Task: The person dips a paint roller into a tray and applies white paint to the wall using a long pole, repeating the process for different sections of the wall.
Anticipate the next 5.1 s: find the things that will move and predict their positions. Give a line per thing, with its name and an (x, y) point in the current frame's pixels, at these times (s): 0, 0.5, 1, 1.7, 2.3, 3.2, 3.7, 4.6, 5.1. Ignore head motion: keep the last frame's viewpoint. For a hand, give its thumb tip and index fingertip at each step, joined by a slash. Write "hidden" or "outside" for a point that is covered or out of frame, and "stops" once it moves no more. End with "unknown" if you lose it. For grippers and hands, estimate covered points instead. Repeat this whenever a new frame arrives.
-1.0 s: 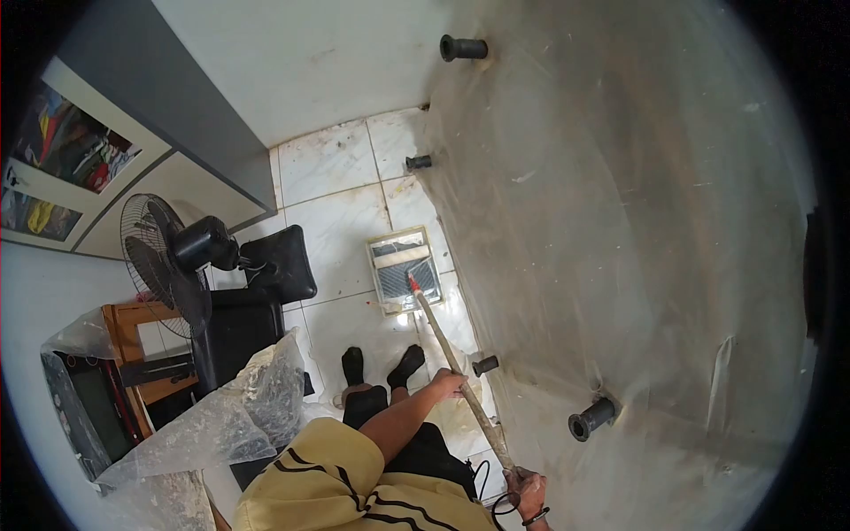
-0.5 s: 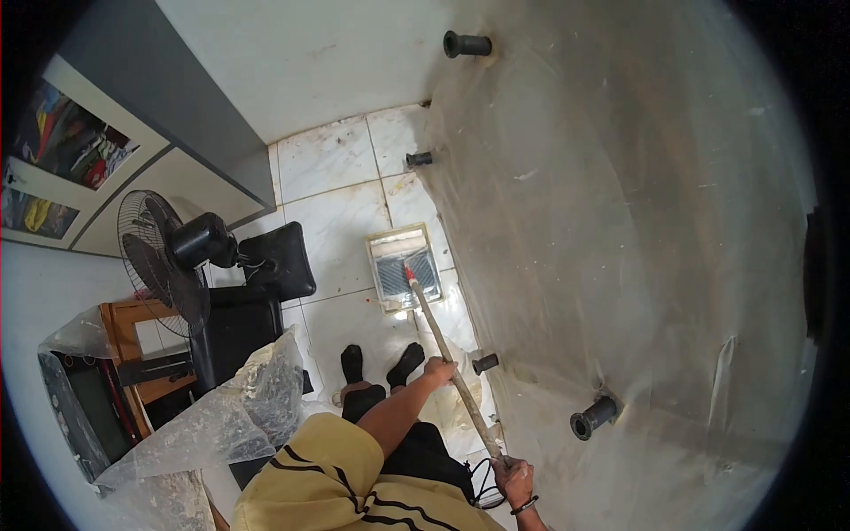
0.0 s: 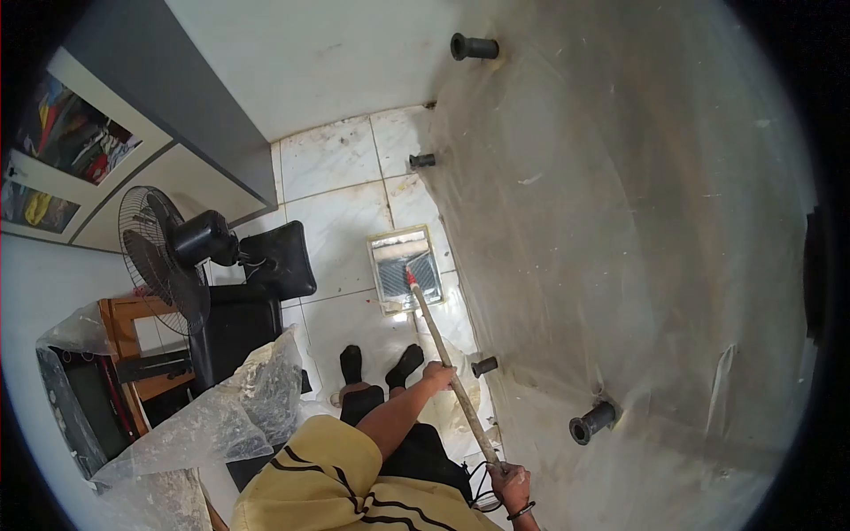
paint roller on long wooden pole: (446, 361) (453, 375) (450, 384) (450, 371) (450, 364) (443, 361) (450, 370) (448, 362) (461, 394)
left hand: (455, 364)/(452, 370) (467, 391)/(462, 394) (460, 399)/(459, 398) (460, 381)/(458, 381) (462, 374)/(457, 377) (452, 368)/(450, 369) (459, 382)/(456, 384) (453, 363)/(449, 369) (469, 401)/(466, 406)
right hand: (487, 467)/(498, 470) (500, 494)/(508, 497) (487, 501)/(497, 505) (492, 484)/(506, 486) (494, 477)/(506, 477) (482, 467)/(492, 470) (495, 488)/(503, 493) (488, 465)/(495, 471) (508, 509)/(517, 511)

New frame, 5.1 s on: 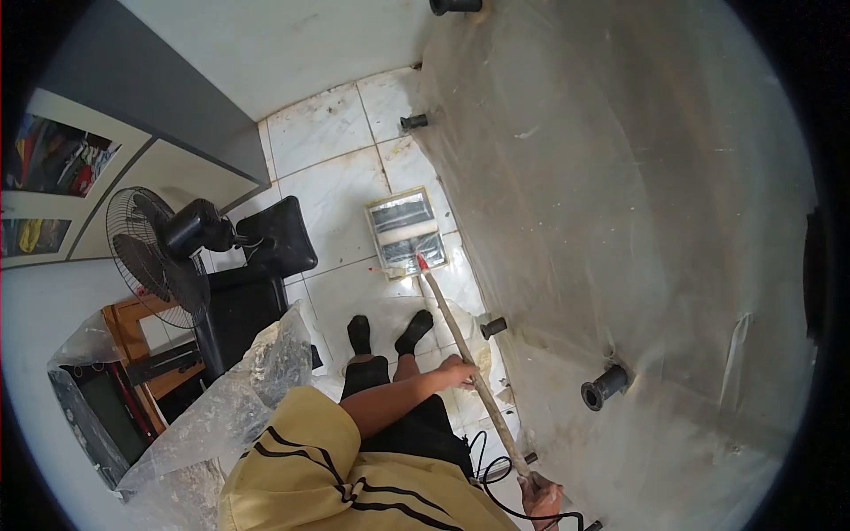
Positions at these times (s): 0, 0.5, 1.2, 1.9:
paint roller on long wooden pole: (469, 361) (479, 382) (473, 368) (454, 337)
left hand: (477, 368)/(475, 372) (490, 386)/(490, 391) (481, 368)/(480, 372) (462, 338)/(461, 342)
right hand: (521, 481)/(530, 482) (537, 491)/(542, 494) (531, 480)/(539, 479) (502, 450)/(514, 448)

